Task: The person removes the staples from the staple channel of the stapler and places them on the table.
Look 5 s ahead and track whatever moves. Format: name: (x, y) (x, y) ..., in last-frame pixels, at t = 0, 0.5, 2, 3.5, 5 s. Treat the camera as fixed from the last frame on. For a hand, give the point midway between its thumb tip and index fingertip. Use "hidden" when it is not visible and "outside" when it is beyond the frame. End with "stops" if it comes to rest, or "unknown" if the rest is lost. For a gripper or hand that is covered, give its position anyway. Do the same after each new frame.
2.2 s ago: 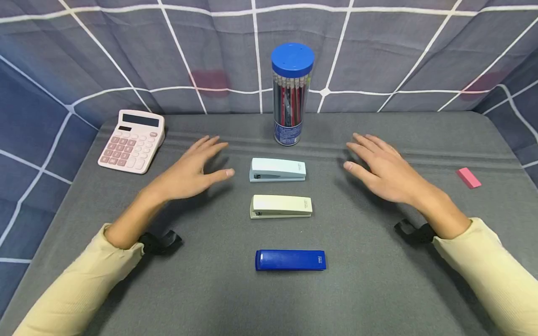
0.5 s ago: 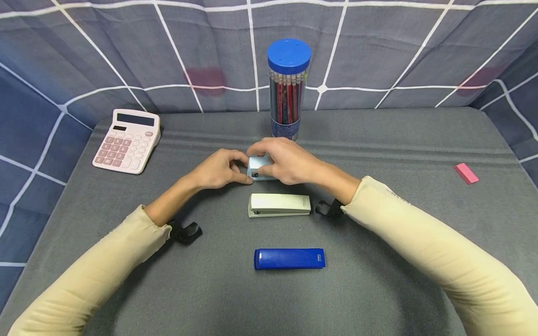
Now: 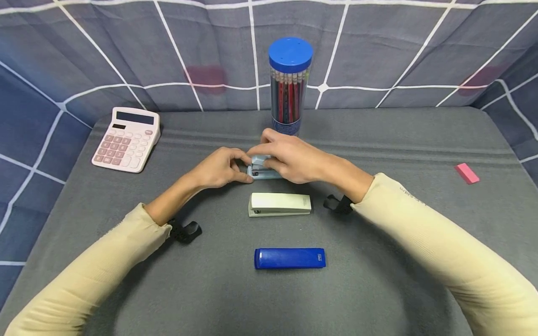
light blue stapler: (269, 169) (281, 167) (298, 169) (283, 171) (283, 171)
right hand: (253, 161) (278, 147) (345, 157) (268, 175) (252, 161)

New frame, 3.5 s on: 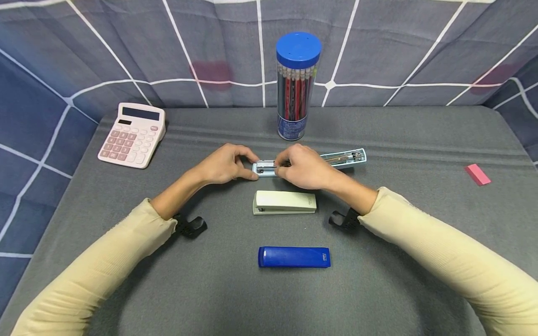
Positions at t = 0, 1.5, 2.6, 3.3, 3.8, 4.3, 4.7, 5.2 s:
silver staple strip: (266, 164) (260, 162) (268, 151) (288, 154) (300, 155) (319, 159) (350, 158) (384, 152)
right hand: (274, 173) (257, 158) (263, 151) (285, 157) (299, 157) (317, 161) (348, 160) (381, 153)

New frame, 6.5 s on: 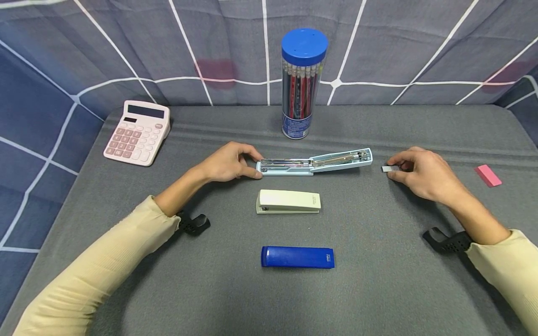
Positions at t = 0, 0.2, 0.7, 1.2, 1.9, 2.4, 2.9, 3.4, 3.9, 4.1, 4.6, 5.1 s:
pale green stapler: (288, 201) (288, 201) (288, 201) (288, 201) (288, 201) (288, 201) (277, 201) (280, 199) (297, 202) (302, 203) (313, 202) (314, 202)
left hand: (259, 169) (259, 169) (259, 169) (259, 169) (256, 199) (261, 210) stops
right hand: (389, 168) (390, 168) (354, 185) (303, 205) (302, 202) (299, 200) (264, 203) (266, 196) (311, 191) (330, 192) (372, 196) (376, 197)

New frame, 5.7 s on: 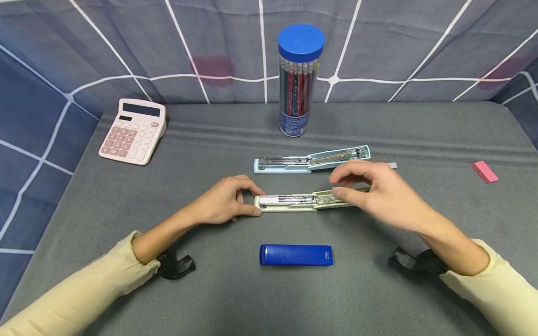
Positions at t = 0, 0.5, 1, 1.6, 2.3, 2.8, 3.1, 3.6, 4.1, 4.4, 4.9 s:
silver staple strip: (269, 200) (269, 200) (269, 200) (269, 199) (264, 197) (264, 199) (264, 198) (265, 198) (278, 190) (298, 189) (338, 190)
right hand: (330, 189) (281, 208) (278, 212) (277, 208) (262, 200) (261, 201) (261, 202) (261, 199) (277, 189) (297, 190) (335, 192)

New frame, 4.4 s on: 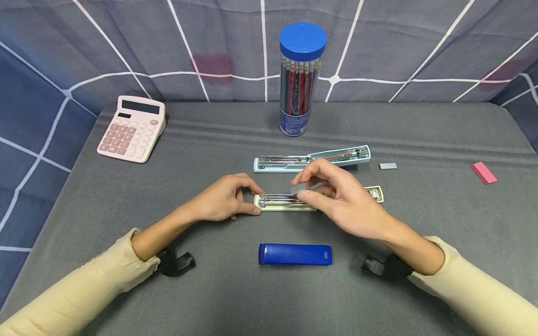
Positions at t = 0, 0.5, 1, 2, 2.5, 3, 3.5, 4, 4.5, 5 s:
silver staple strip: (298, 189) (338, 190) (374, 191) (404, 194) (403, 197) stops
right hand: (297, 190) (335, 193) (375, 195) (405, 198) (403, 200) (397, 202) (397, 200) (398, 200) (396, 191) (318, 248)

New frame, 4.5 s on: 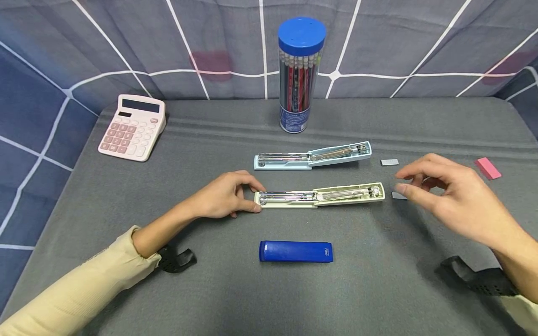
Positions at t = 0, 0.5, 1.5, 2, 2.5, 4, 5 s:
dark blue stapler: (296, 251) (296, 251) (296, 251) (296, 251) (295, 251) (325, 251) (324, 251)
left hand: (260, 203) (260, 203) (264, 256) stops
right hand: (397, 188) (318, 245) (306, 258) (294, 258) (284, 255) (379, 259) (334, 252)

